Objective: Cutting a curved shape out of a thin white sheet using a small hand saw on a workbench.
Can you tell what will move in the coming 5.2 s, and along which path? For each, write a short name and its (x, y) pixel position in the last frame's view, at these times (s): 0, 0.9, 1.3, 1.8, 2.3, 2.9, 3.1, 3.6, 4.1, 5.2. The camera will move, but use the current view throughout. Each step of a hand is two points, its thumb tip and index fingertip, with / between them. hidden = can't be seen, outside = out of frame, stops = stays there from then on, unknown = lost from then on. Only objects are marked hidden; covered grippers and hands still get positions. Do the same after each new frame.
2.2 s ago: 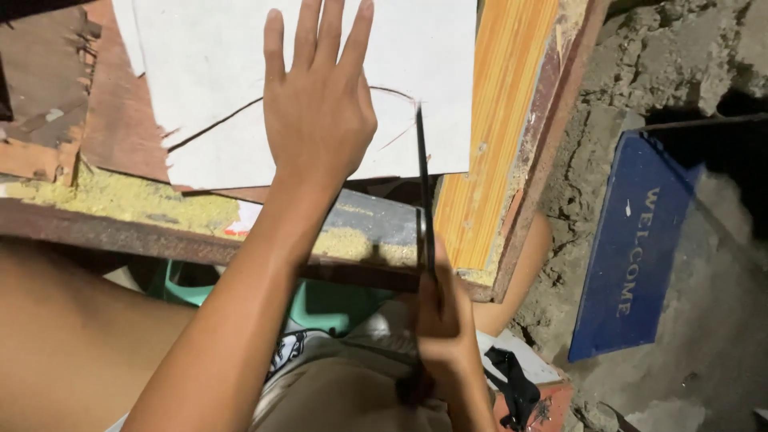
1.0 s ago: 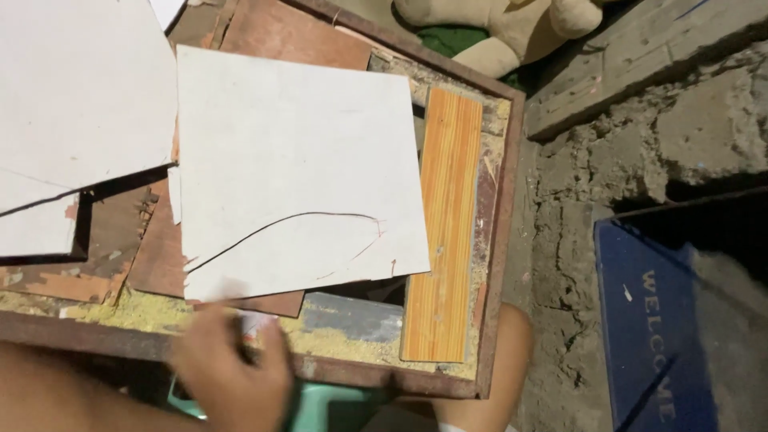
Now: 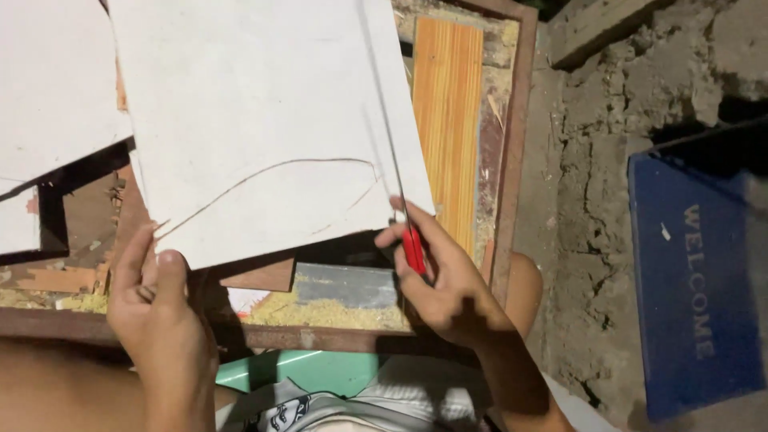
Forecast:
square white sheet with curved cut: (270, 102) (414, 184) (434, 197) (436, 181) (437, 189) (437, 184) (445, 179) (437, 181) (444, 178) (447, 181)
red and black hand saw: (408, 222) (393, 247) (371, 243) (346, 258) (394, 283) (380, 287) (426, 266) (415, 283) (390, 277) (359, 269)
left hand: (170, 248)/(153, 230) (267, 159)/(268, 121) (303, 163)/(310, 119) (296, 159)/(291, 136) (302, 167)/(291, 155) (290, 147)/(300, 142) (296, 144)/(303, 149) (295, 135)/(285, 114) (291, 141)/(296, 127) (297, 137)/(300, 152)
right hand: (401, 265)/(393, 199) (370, 295)/(393, 222) (357, 292)/(371, 230) (345, 285)/(348, 238) (391, 314)/(403, 262) (379, 325)/(387, 269) (394, 337)/(419, 256) (395, 322)/(390, 296) (378, 336)/(377, 309) (360, 316)/(360, 336)

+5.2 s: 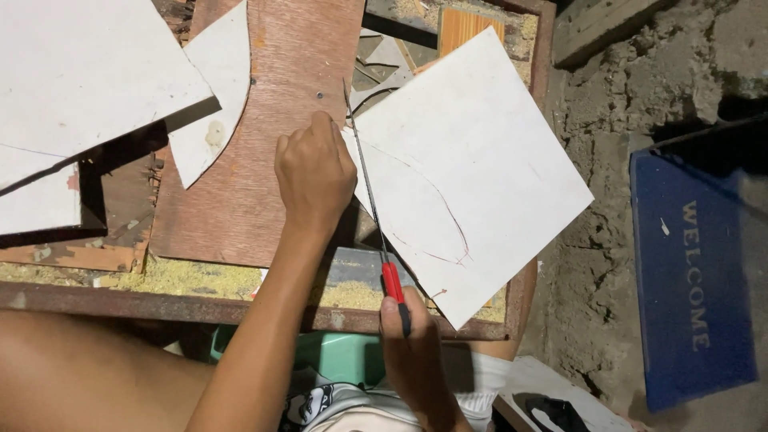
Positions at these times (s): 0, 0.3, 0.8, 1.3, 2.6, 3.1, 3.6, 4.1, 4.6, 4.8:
red and black hand saw: (386, 258) (387, 258) (387, 259) (399, 291) (394, 286) (402, 298) (394, 285) (400, 287) (445, 269) (447, 285)
right hand: (389, 303)/(387, 323) (390, 303)/(386, 323) (391, 302)/(389, 323) (404, 336)/(399, 350) (399, 333)/(405, 324) (404, 339)/(396, 350) (398, 330)/(395, 318) (402, 320)/(400, 336) (441, 316)/(423, 309) (459, 333)/(441, 328)

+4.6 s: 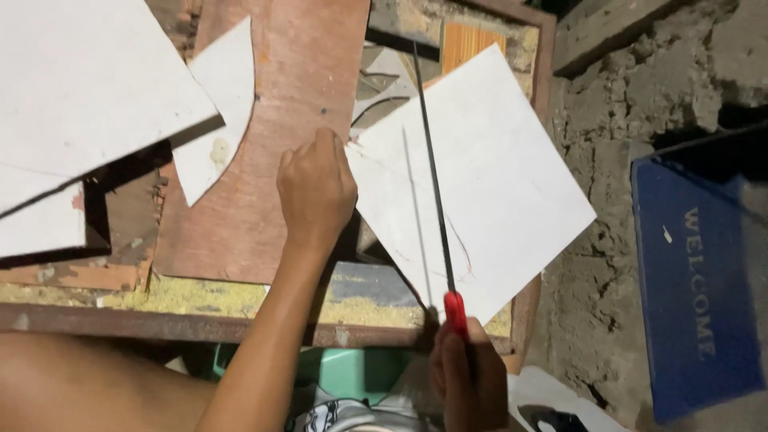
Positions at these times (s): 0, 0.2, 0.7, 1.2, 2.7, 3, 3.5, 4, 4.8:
square white sheet with curved cut: (472, 190) (473, 191) (477, 183) (475, 179) (472, 175) (475, 176) (469, 181) (468, 183) (466, 174)
red and black hand saw: (451, 282) (453, 298) (414, 301) (398, 279) (385, 244) (385, 237) (400, 275) (395, 289) (381, 267)
right hand: (448, 331)/(429, 323) (465, 347)/(446, 341) (434, 351)/(421, 340) (404, 331)/(409, 340) (394, 301)/(389, 318) (399, 285)/(390, 306) (407, 330)/(411, 321) (403, 326)/(402, 350) (396, 322)/(390, 325)

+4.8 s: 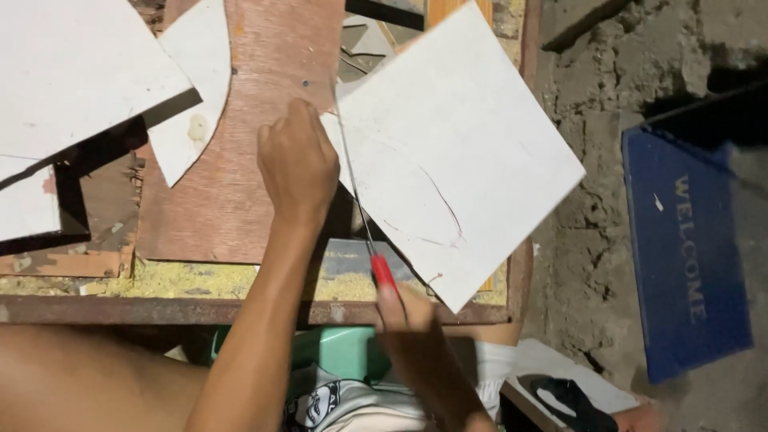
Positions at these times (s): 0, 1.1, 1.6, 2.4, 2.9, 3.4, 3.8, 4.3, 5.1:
square white sheet with curved cut: (456, 151) (455, 152) (462, 161) (468, 144) (462, 148) (479, 159) (458, 169) (465, 170) (468, 168)
red and black hand saw: (374, 250) (366, 220) (650, 192) (421, 257) (411, 240) (429, 252) (386, 243) (391, 228) (364, 142)
left hand: (311, 114)/(316, 133) (314, 121)/(317, 133) (313, 120)/(322, 137) (315, 92)/(318, 107) (309, 102)/(316, 96) (334, 126)/(344, 98) (323, 106)/(323, 76) (327, 104)/(320, 104) (324, 112)/(323, 99)
right hand: (392, 304)/(385, 306) (391, 274)/(386, 279) (582, 269)/(586, 250) (444, 315)/(434, 273) (436, 297)/(418, 253) (429, 322)/(424, 265) (394, 319)/(394, 258) (404, 281)/(396, 231) (366, 154)/(365, 125)

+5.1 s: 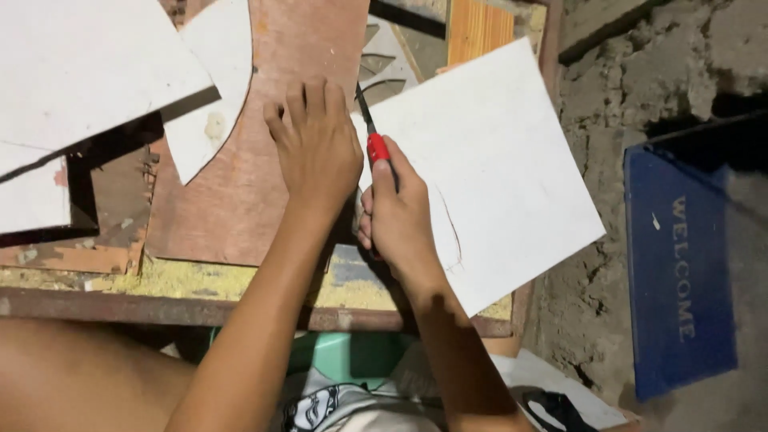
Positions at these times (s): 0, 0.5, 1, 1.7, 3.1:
square white sheet with curved cut: (480, 178) (477, 186) (473, 184) (468, 184) (481, 194)
red and black hand saw: (377, 146) (410, 135) (433, 301) (420, 295) (544, 210)
left hand: (336, 113)/(336, 99) (337, 109)/(336, 98) (345, 117)/(340, 107) (338, 119)/(340, 106) (352, 143)/(351, 119)
right hand: (380, 160)/(378, 129) (423, 172)/(426, 137) (450, 374)/(437, 316) (440, 377)/(420, 312) (527, 267)/(523, 242)

